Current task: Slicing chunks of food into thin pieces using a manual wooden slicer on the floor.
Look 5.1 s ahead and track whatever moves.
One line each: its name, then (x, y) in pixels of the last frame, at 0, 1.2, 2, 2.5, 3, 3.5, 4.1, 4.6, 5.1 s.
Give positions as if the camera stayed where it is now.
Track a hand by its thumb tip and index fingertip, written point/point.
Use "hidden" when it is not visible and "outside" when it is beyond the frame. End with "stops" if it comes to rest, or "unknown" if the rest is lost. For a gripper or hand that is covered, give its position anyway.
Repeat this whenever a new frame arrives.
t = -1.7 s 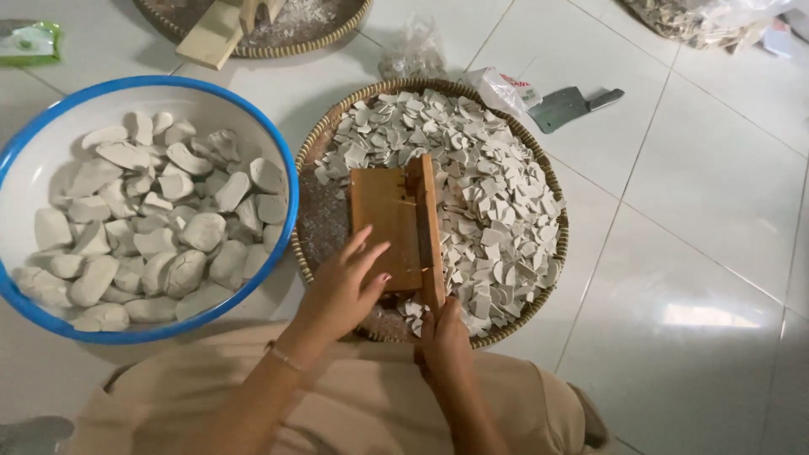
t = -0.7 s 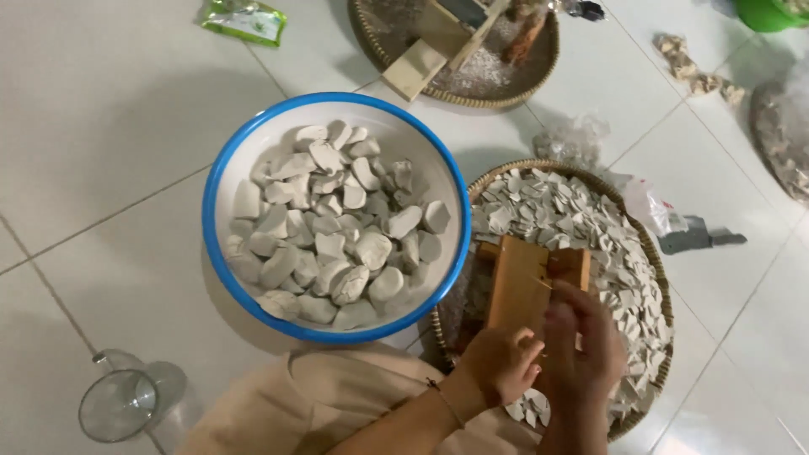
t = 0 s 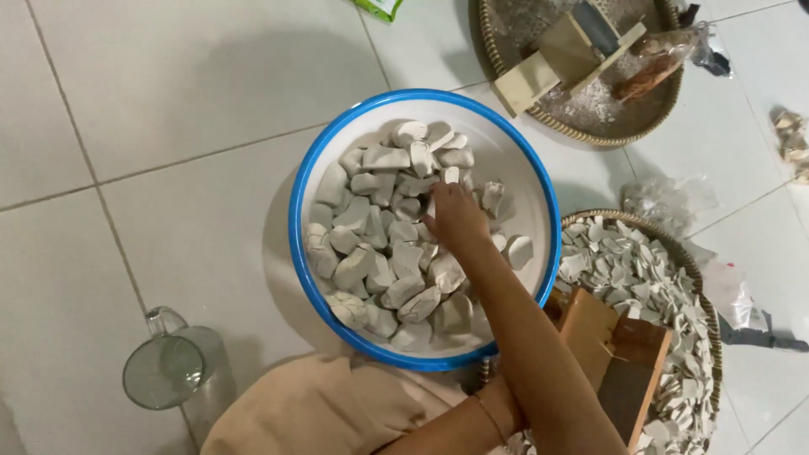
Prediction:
wooden slicer with hinged blade lever: (612, 360) (612, 360) (616, 401) (612, 401) (626, 410) (626, 409) (607, 395) (608, 395) (630, 413)
small off-white food chunk: (451, 177) (596, 421) (596, 411) (600, 420) (612, 433) (605, 425) (605, 425) (597, 418) (604, 426)
left hand: (589, 389)/(577, 363) (585, 440)/(617, 397) (579, 420)/(598, 402) (590, 421)/(600, 410) (597, 434)/(612, 428) (593, 428)/(609, 414) (590, 428)/(611, 418) (585, 424)/(593, 409) (590, 429)/(606, 417)
right hand: (425, 219)/(437, 194) (604, 435)/(593, 426) outside outside outside outside outside outside outside

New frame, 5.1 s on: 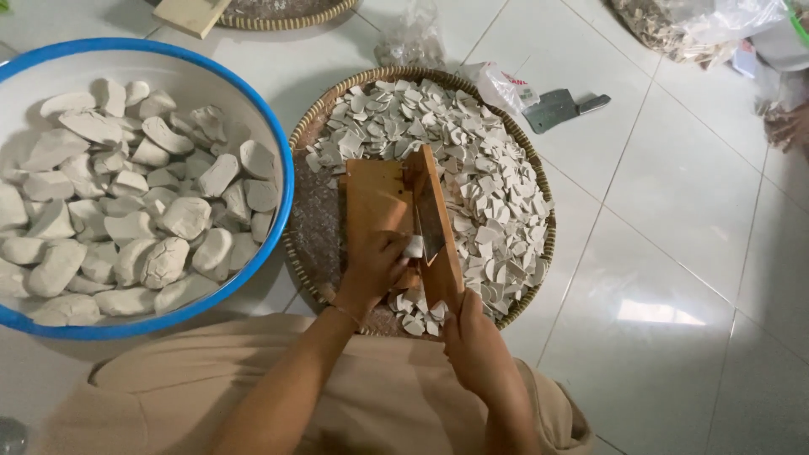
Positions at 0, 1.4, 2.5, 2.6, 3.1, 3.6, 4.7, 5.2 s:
right hand: (452, 312)/(453, 319) (427, 322)/(439, 309) (442, 322)/(447, 321) (437, 324)/(443, 325) (431, 319)/(431, 321) (449, 319)/(452, 324) (429, 323)/(433, 319) (451, 314)/(452, 319)

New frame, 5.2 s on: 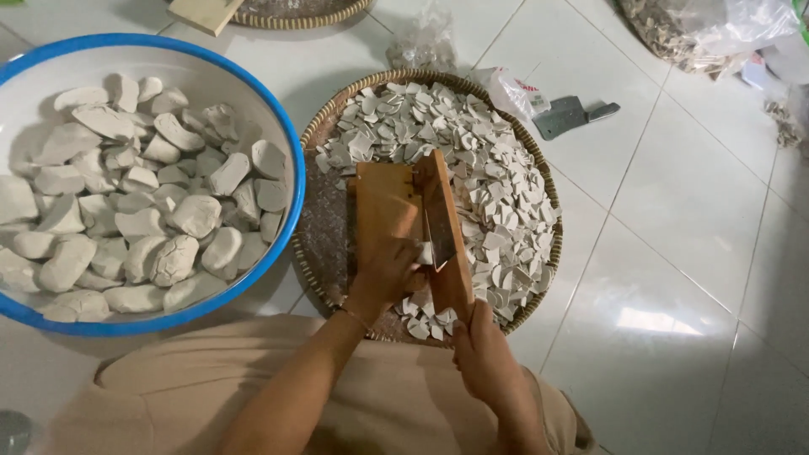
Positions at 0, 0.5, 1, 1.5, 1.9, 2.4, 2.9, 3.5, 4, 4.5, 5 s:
left hand: (420, 262)/(419, 252) (414, 263)/(420, 247) (410, 263)/(413, 255) (400, 265)/(411, 252) (420, 264)/(422, 254) (419, 263)/(423, 249) (406, 260)/(417, 255) (416, 266)/(423, 252) (418, 261)/(424, 251) (401, 262)/(418, 251) (423, 267)/(424, 253)
right hand: (459, 322)/(460, 327) (445, 325)/(449, 329) (436, 327)/(441, 330) (435, 326)/(437, 328) (460, 322)/(464, 332) (442, 330)/(448, 330) (434, 328)/(442, 323) (455, 321)/(457, 332) (441, 330)/(446, 328) (435, 326)/(437, 326) (457, 327)/(457, 331)

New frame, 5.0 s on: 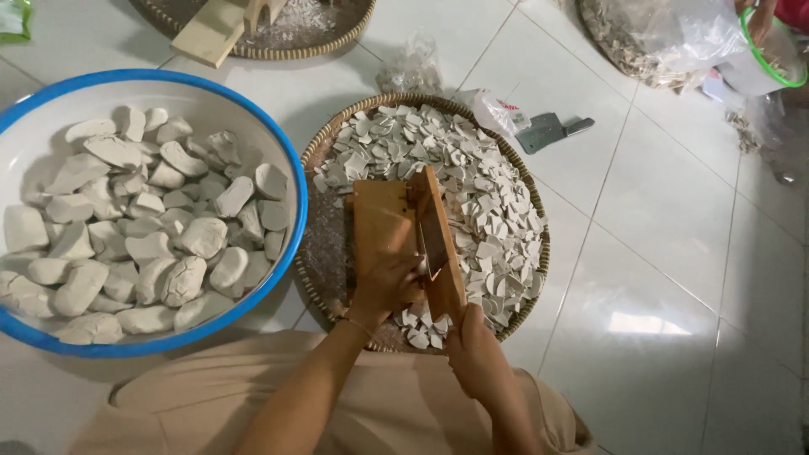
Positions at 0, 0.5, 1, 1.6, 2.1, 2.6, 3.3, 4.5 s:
left hand: (420, 275)/(421, 262) (417, 272)/(422, 265) (406, 273)/(413, 265) (420, 273)/(427, 269) (418, 273)/(422, 265) (401, 271)/(411, 268) (416, 272)/(421, 265) (408, 271)/(417, 266)
right hand: (455, 329)/(455, 333) (446, 332)/(448, 337) (435, 338)/(442, 327) (457, 327)/(454, 332) (444, 331)/(446, 335) (434, 334)/(440, 328) (449, 329)/(451, 334) (440, 332)/(442, 332)

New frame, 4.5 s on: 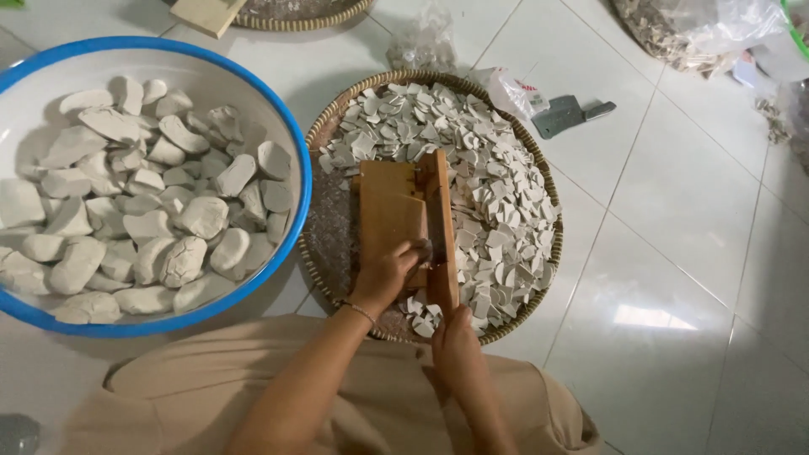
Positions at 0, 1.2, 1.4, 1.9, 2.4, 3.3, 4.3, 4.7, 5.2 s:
left hand: (415, 259)/(425, 254) (410, 261)/(419, 255) (410, 261)/(418, 259) (414, 262)/(427, 263) (420, 261)/(424, 254) (418, 262)/(424, 257) (415, 264)/(420, 253) (422, 261)/(423, 258) (410, 263)/(405, 273)

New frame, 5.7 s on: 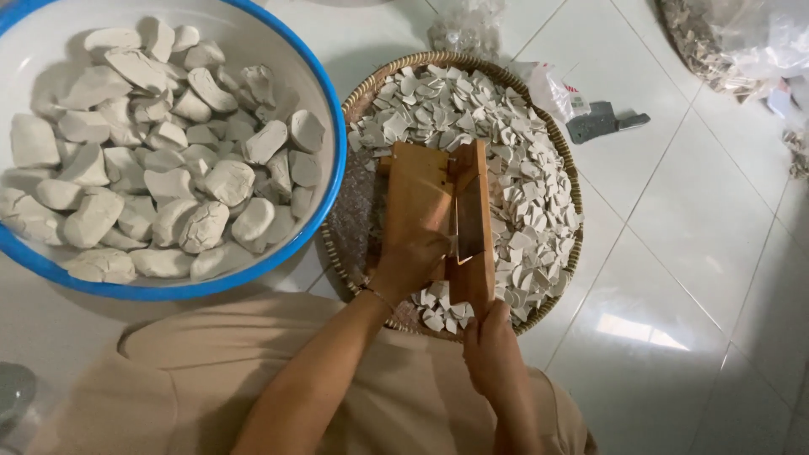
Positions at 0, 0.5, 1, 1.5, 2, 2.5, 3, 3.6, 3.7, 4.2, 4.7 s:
left hand: (434, 249)/(446, 252) (448, 258)/(449, 249) (432, 257)/(438, 257) (438, 252)/(448, 250) (448, 257)/(452, 251) (437, 257)/(447, 245) (432, 257)/(430, 265) (443, 251)/(444, 248) (448, 255)/(444, 258) (444, 251)/(447, 250) (435, 253)/(429, 264)
right hand: (475, 321)/(480, 324) (462, 322)/(470, 322) (454, 321)/(460, 318) (474, 322)/(479, 324) (466, 323)/(473, 324) (458, 322)/(468, 320) (454, 320)/(464, 316) (471, 321)/(478, 326) (471, 321)/(478, 326) (462, 322)/(469, 324) (454, 321)/(461, 324)

